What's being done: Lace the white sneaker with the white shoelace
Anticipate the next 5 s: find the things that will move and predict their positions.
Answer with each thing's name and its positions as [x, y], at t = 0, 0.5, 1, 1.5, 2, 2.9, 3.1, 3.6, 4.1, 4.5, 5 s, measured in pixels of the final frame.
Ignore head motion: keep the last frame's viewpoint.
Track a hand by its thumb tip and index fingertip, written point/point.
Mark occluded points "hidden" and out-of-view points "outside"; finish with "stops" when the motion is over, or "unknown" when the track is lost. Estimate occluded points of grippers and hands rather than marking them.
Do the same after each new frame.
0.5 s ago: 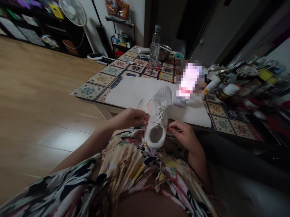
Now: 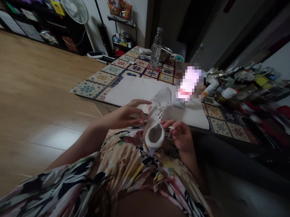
white shoelace: [157, 121] [159, 118] [162, 122] [162, 121] [161, 119] [160, 120] [160, 122] [159, 122] [160, 128] [159, 127] [160, 124]
left hand: [144, 122]/[142, 125] [157, 119]/[155, 121] [165, 125]/[162, 119] [164, 125]/[159, 125] [161, 125]/[159, 123] [157, 113]/[154, 116] [157, 111]/[154, 114] [154, 116]/[153, 114] [156, 129]/[157, 128] [158, 134]/[154, 134] [114, 122]/[123, 124]
right hand: [174, 132]/[171, 133] [166, 122]/[164, 122] [163, 125]/[163, 124] [166, 121]/[164, 121] [162, 124]/[160, 123] [161, 133]/[160, 136] [160, 135]/[160, 139] [161, 134]/[163, 129] unknown

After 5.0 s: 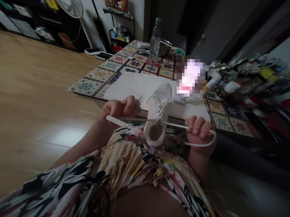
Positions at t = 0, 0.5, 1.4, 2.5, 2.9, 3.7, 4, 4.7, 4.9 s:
white shoelace: [159, 121] [166, 128] [167, 131] [165, 129] [159, 120] [159, 120] [161, 117] [161, 119] [162, 120]
left hand: [111, 119]/[122, 121] [164, 134]/[169, 125] [167, 136]/[163, 137] [164, 122]/[158, 122] [129, 89]/[125, 92] [145, 121]/[143, 122] [156, 117]/[153, 119] [163, 124]/[164, 115] [163, 122]/[161, 121]
right hand: [210, 133]/[197, 139] [170, 131]/[169, 130] [172, 133]/[167, 134] [172, 137]/[169, 139] [202, 128]/[198, 131] [176, 132]/[174, 132] [174, 127]/[171, 128] [162, 123]/[161, 123] [161, 124]/[162, 123]

